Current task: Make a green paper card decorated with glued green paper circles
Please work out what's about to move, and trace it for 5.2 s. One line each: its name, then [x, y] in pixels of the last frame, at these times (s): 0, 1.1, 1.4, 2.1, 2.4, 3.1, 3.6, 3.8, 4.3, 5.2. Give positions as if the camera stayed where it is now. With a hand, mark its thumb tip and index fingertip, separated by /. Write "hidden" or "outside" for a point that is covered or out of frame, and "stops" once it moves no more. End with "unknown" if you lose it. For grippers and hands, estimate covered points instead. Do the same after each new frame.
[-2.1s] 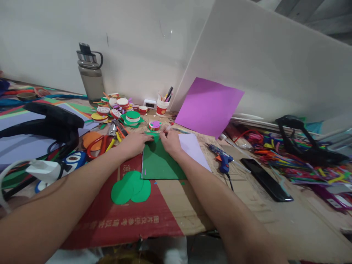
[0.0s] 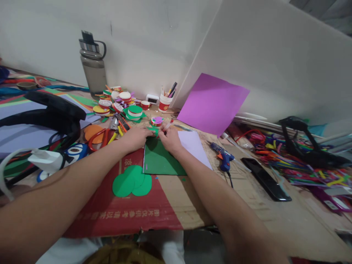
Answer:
clear pen with red cap: [167, 126] [168, 123] [167, 124] [167, 123] [165, 123] [160, 123] [157, 122] [157, 122] [170, 122] [172, 128]
right hand: [160, 131]/[158, 134] [162, 122]/[161, 127] [162, 124]/[161, 128] [160, 124]/[158, 129] [158, 123]/[157, 128] [152, 122]/[151, 126] [150, 123]/[149, 127] [149, 123]/[148, 127] [161, 122]/[159, 125] [164, 125]/[161, 127]

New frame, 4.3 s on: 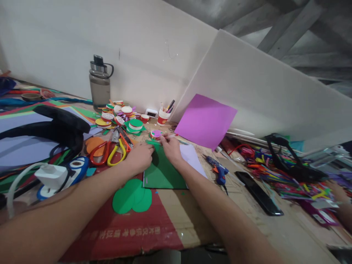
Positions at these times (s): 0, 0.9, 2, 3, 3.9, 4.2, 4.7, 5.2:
clear pen with red cap: [170, 136] [172, 142] [162, 136] [167, 136] [170, 139] stops

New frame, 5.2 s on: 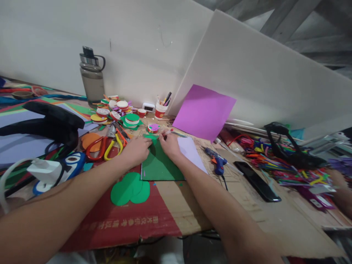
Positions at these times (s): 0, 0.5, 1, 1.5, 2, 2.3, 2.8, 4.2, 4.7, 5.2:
clear pen with red cap: [167, 133] [167, 134] [167, 134] [167, 134] [168, 135] [162, 137] [160, 137] [164, 136] [166, 135] [169, 134]
left hand: [147, 148]/[153, 143] [148, 148]/[153, 143] [148, 148]/[153, 143] [148, 148]/[154, 144] [143, 144]/[152, 136] stops
right hand: [160, 134]/[158, 137] [161, 135]/[159, 138] [161, 136]/[159, 138] [162, 136]/[159, 139] [159, 136]/[158, 140] [153, 139]/[153, 142] [151, 140]/[150, 141] [157, 140]/[157, 143] [159, 140]/[159, 142] [162, 138]/[160, 141]

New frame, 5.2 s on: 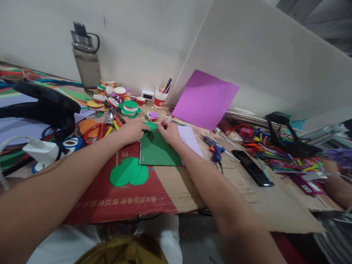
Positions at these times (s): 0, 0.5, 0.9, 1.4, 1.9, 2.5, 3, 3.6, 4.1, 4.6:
clear pen with red cap: [167, 122] [168, 121] [168, 123] [165, 123] [165, 122] [153, 119] stops
green paper circle: [152, 127] [153, 127] [152, 125] [149, 125] [146, 127] stops
left hand: [141, 131]/[150, 131] [143, 133]/[151, 133] [145, 134]/[151, 131] [156, 137]/[155, 135] [163, 141]/[156, 135] [169, 146]/[155, 137] [171, 148]/[155, 139] [170, 149]/[155, 138] [170, 148]/[156, 136] [169, 147]/[156, 134]
right hand: [160, 125]/[158, 129] [161, 121]/[160, 125] [157, 121]/[154, 120] [156, 123]/[153, 125] [155, 123]/[153, 124] [144, 119]/[143, 123] [145, 120]/[144, 124] [144, 122]/[144, 128] [144, 123]/[144, 128] [146, 120]/[146, 124]

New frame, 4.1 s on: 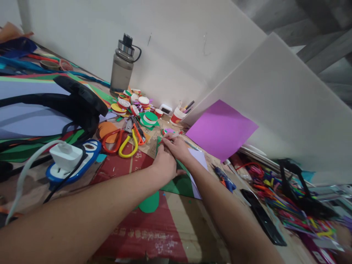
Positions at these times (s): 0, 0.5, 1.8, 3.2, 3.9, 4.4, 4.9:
clear pen with red cap: [172, 137] [174, 137] [189, 148] [187, 150] [174, 141] stops
green paper circle: [160, 142] [161, 142] [171, 146] [166, 143] [161, 143] stops
left hand: [184, 172]/[170, 153] [184, 171]/[171, 151] [164, 143]/[167, 144] [162, 142]/[160, 140] stops
right hand: [164, 138]/[162, 143] [167, 136]/[165, 140] [181, 145]/[175, 143] [178, 146]/[172, 145] [164, 142]/[160, 143] stops

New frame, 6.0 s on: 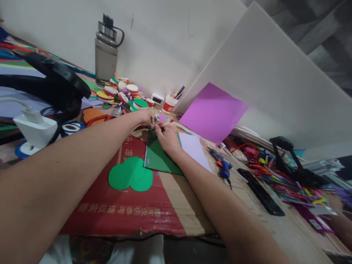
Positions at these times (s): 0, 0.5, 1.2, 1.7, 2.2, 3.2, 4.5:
clear pen with red cap: [166, 124] [165, 124] [181, 122] [172, 128] [169, 128] [176, 127] [183, 126]
left hand: [151, 127]/[150, 128] [151, 127]/[150, 128] [154, 129]/[151, 127] [154, 129]/[151, 127] [154, 129]/[151, 127] [154, 129]/[150, 127] [157, 132]/[157, 125]
right hand: [156, 125]/[153, 128] [155, 124]/[152, 128] [168, 120]/[164, 125] [160, 127]/[157, 130] [159, 128]/[156, 130] [168, 128]/[164, 133] [179, 120]/[173, 123]

